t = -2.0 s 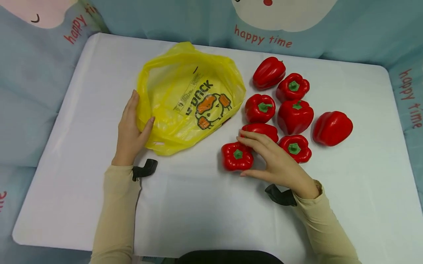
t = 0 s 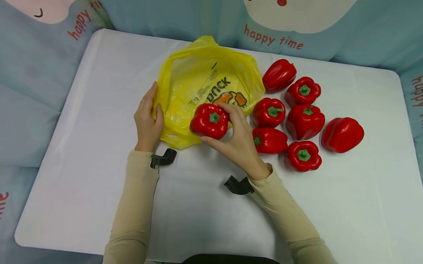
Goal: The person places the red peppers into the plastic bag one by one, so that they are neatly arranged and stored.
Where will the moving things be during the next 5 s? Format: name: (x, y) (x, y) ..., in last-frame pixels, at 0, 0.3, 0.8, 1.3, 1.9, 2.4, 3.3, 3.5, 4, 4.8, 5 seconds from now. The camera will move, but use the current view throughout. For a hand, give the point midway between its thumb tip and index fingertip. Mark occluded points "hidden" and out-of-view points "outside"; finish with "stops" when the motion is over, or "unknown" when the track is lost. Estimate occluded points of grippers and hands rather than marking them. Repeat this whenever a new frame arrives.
red bell pepper: (210, 121) (199, 106) (191, 89) (189, 83) (188, 82) (184, 78) (181, 80) stops
right hand: (204, 120) (194, 102) (186, 84) (183, 79) (185, 79) (180, 76) (179, 84) (180, 84) (191, 90) (229, 116) (252, 124)

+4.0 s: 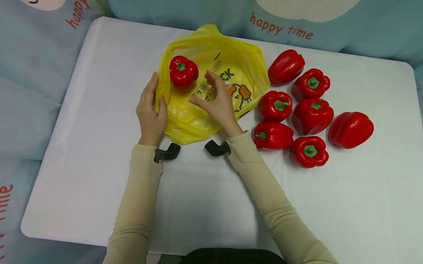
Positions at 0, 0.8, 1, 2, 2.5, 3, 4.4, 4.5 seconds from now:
right hand: (194, 83) (235, 111) (258, 120) (317, 143) (311, 146) (308, 147) stops

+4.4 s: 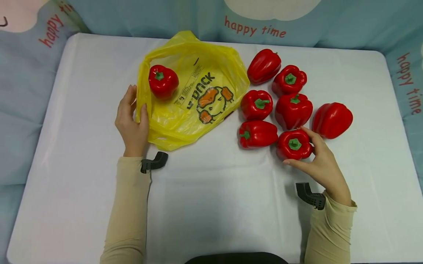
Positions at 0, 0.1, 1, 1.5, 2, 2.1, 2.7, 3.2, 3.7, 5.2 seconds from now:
red bell pepper: (295, 145) (295, 145) (294, 145) (298, 142) (301, 138) (301, 136) (286, 118) (238, 108) (204, 88) (190, 79)
right hand: (290, 144) (290, 143) (290, 143) (297, 141) (302, 135) (302, 133) (284, 113) (235, 102) (201, 80) (192, 77)

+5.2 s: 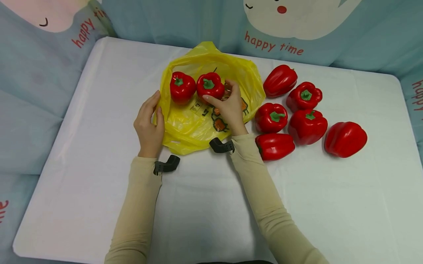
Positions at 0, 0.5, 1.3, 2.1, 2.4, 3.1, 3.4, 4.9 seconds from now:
red bell pepper: (210, 87) (208, 79) (206, 75) stops
red bell pepper: (275, 147) (275, 147) (275, 147) (275, 147) (275, 147) (279, 146) (280, 145) (285, 147)
right hand: (211, 85) (209, 77) (212, 73) (262, 112) (281, 130) (281, 141) (282, 140) (287, 146)

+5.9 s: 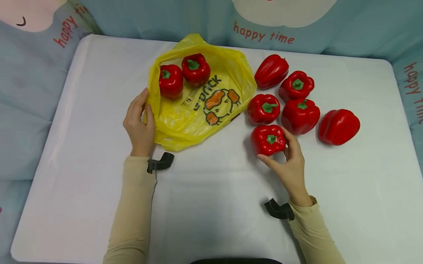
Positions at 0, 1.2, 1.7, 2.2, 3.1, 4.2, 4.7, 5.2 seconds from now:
red bell pepper: (268, 140) (240, 130) (223, 123) (205, 116) (180, 105) (172, 103) (169, 108) (169, 108)
right hand: (267, 141) (239, 130) (222, 125) (202, 116) (176, 104) (169, 102) (167, 109) (171, 109)

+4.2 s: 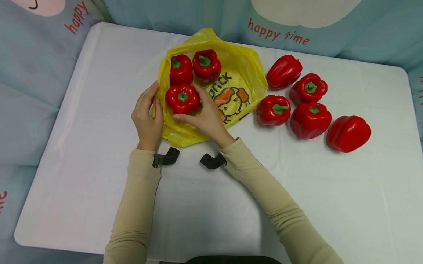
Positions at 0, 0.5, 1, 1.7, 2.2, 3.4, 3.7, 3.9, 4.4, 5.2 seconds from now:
right hand: (179, 97) (176, 104) (180, 105) (215, 105) (243, 105) (278, 96) (277, 97) (276, 98) (272, 102) (270, 108)

